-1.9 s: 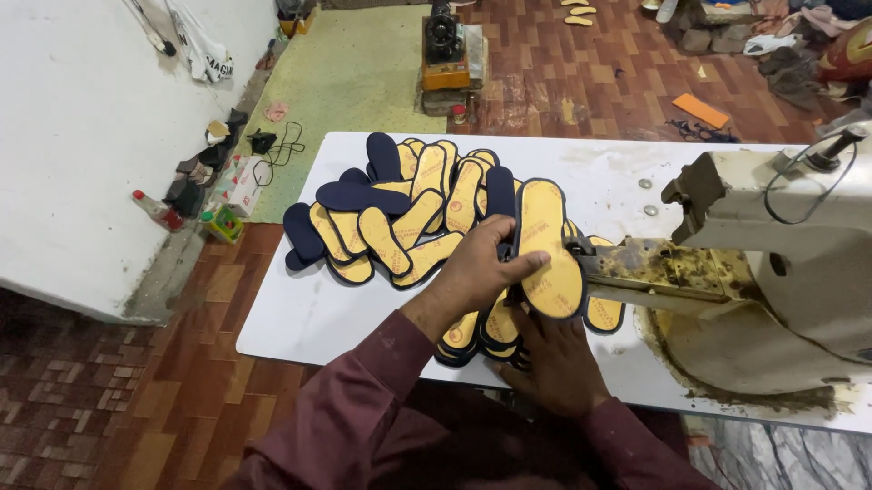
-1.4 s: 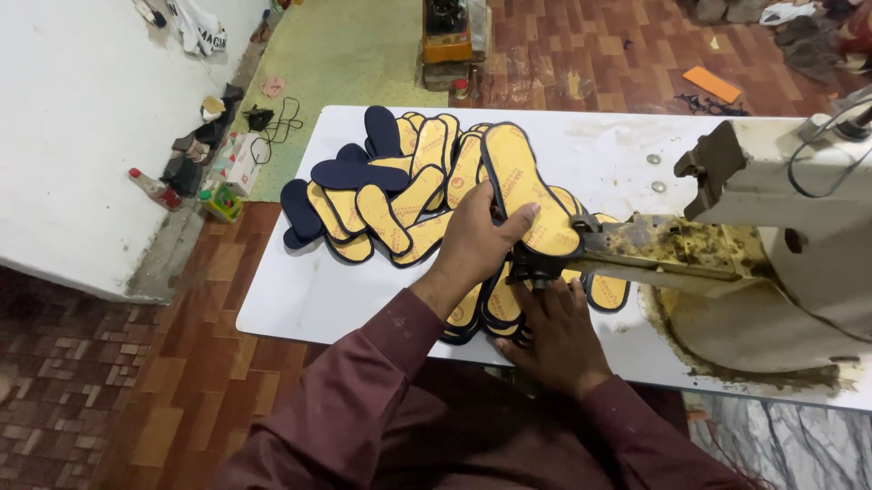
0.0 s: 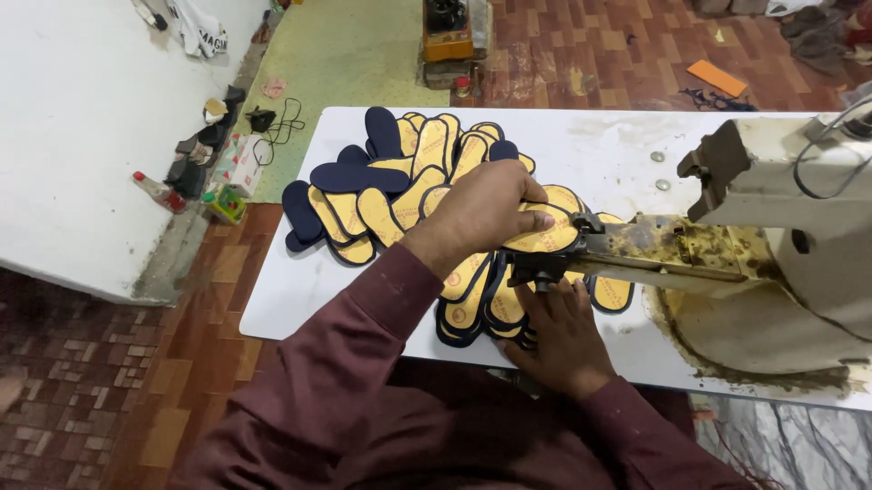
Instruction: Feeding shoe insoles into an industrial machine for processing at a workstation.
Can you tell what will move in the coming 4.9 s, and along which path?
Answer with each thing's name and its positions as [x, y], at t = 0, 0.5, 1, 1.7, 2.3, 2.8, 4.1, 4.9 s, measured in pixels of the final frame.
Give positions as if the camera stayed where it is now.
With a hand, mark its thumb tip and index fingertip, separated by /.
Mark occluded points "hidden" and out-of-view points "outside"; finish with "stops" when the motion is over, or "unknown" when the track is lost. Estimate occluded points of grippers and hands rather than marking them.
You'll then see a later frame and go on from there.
yellow and navy insole: [515, 223] [532, 263] [551, 245] [522, 191] [499, 223] [522, 227] [561, 245] [503, 278]
left hand: [547, 218]/[547, 201] [560, 232]/[526, 225] [544, 244]/[511, 222] [531, 208]/[509, 218] [530, 227]/[471, 200] [559, 222]/[554, 212] [550, 228]/[526, 191] [523, 342]/[511, 302]
right hand: [500, 346]/[515, 278] [499, 348]/[517, 295] [498, 345]/[514, 278] [503, 347]/[517, 281] [504, 346]/[524, 287] [504, 344]/[521, 285] [502, 342]/[519, 289] [544, 290]/[545, 264]

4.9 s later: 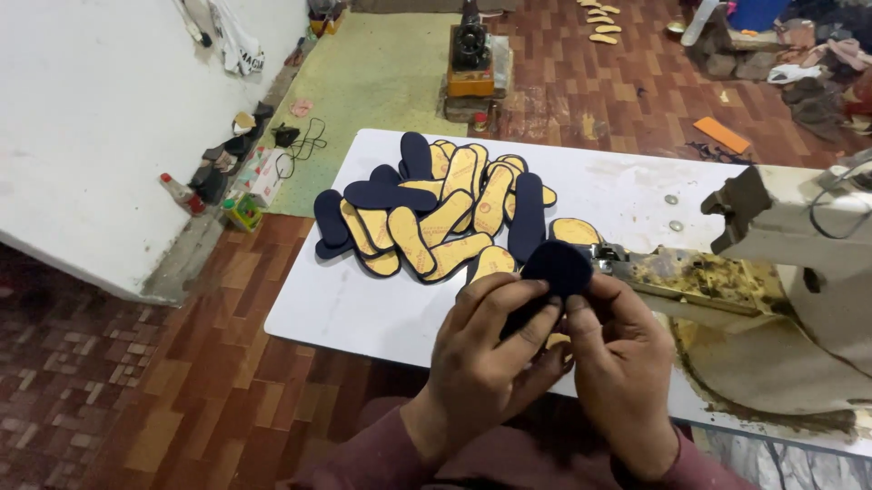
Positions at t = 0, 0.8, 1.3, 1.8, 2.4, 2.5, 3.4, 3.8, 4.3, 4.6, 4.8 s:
yellow and navy insole: [545, 286] [508, 428] [412, 239] [400, 260] stops
yellow and navy insole: [492, 268] [492, 268] [492, 268] [465, 264] [519, 346] [530, 352] [570, 263] [600, 259] [595, 251] [586, 231] [577, 219]
left hand: [567, 341]/[557, 305] [514, 385]/[516, 372] [418, 199]/[384, 184] [463, 264]/[458, 259] [512, 342]/[521, 328] [523, 347]/[534, 323] [555, 260]/[534, 233] [581, 255]/[552, 223] [585, 248]/[572, 239] [580, 230]/[542, 242] [573, 222]/[540, 235]
right hand: [578, 303]/[579, 280] [552, 381]/[547, 383] [480, 441]/[465, 425] [513, 414]/[503, 390] [580, 339]/[530, 369] [563, 345]/[521, 354] [557, 354]/[550, 338] [550, 357]/[556, 341] [527, 352]/[553, 286] [527, 352]/[547, 293] [524, 356]/[548, 298]

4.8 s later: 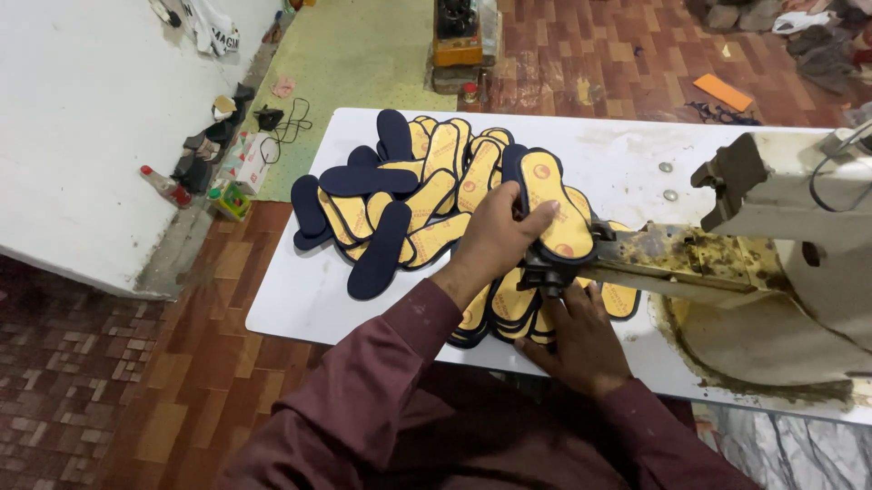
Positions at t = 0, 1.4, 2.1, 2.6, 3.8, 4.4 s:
yellow and navy insole: [555, 207] [539, 238] [572, 263] [563, 225] [527, 220] [541, 228]
left hand: [557, 205]/[524, 220] [561, 229]/[557, 222] [565, 256]/[532, 226] [575, 229]/[560, 226] [551, 229]/[523, 230] [574, 227]/[576, 223]
right hand: [514, 345]/[537, 283] [517, 344]/[542, 284] [522, 344]/[542, 295] [513, 342]/[541, 284] [522, 347]/[544, 299] [517, 342]/[544, 287]

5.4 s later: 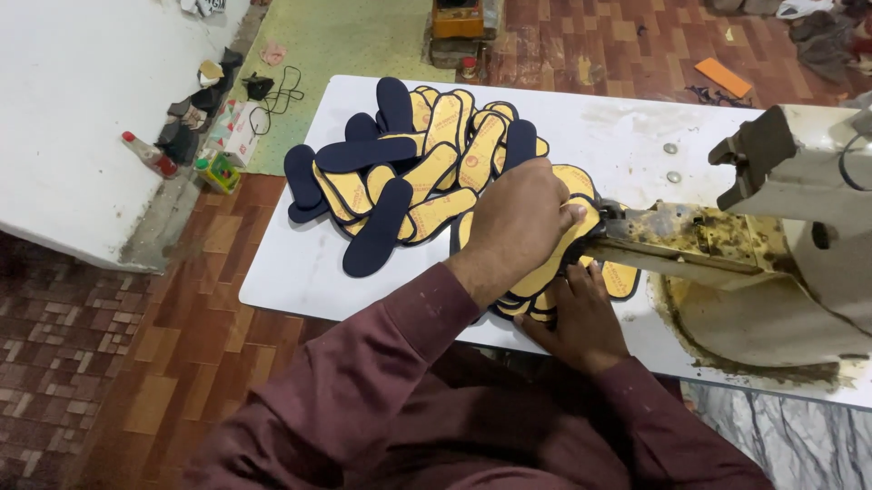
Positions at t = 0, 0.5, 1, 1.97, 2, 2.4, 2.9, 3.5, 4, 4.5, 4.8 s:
yellow and navy insole: [559, 248] [582, 246] [492, 192] [380, 177] stops
yellow and navy insole: [465, 242] [465, 242] [465, 242] [465, 242] [465, 242] [440, 226] [510, 295] [555, 301] [581, 230] [581, 218] [576, 199]
left hand: [579, 209]/[560, 218] [582, 236]/[563, 216] [512, 176]/[512, 174] [476, 271]/[439, 217] [492, 291]/[446, 230] [425, 244]/[410, 207] [514, 313]/[512, 281] [556, 335]/[542, 295] [577, 224]/[569, 211] [584, 213]/[557, 179] [581, 190]/[560, 191]
right hand: [517, 320]/[549, 275] [514, 323]/[543, 258] [563, 321]/[563, 274] [485, 371]/[472, 357] [485, 371]/[472, 357] [505, 363]/[493, 352] [527, 327]/[526, 305] [577, 296]/[578, 332] [579, 309]/[557, 298] [524, 310]/[538, 274] [523, 309]/[545, 280]

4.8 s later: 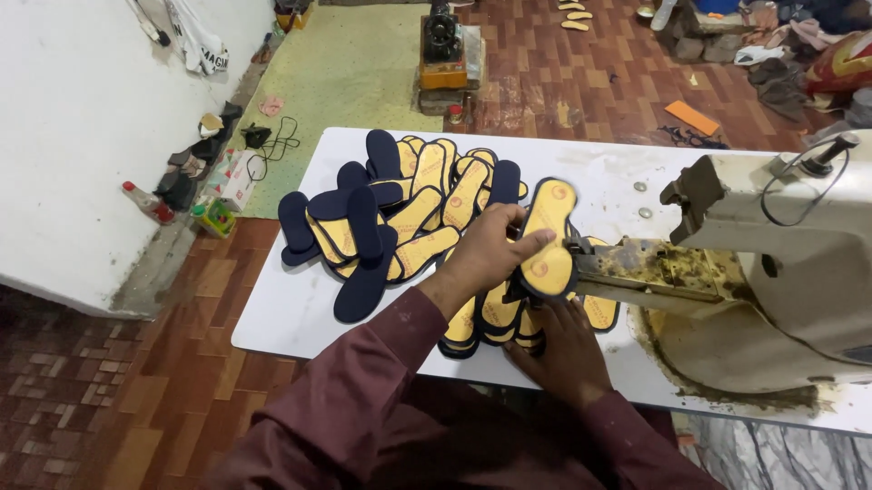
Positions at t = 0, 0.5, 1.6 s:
yellow and navy insole: [549, 238] [530, 223] [518, 250]
left hand: [551, 230]/[535, 231] [535, 222]/[508, 228] [554, 240]/[535, 252]

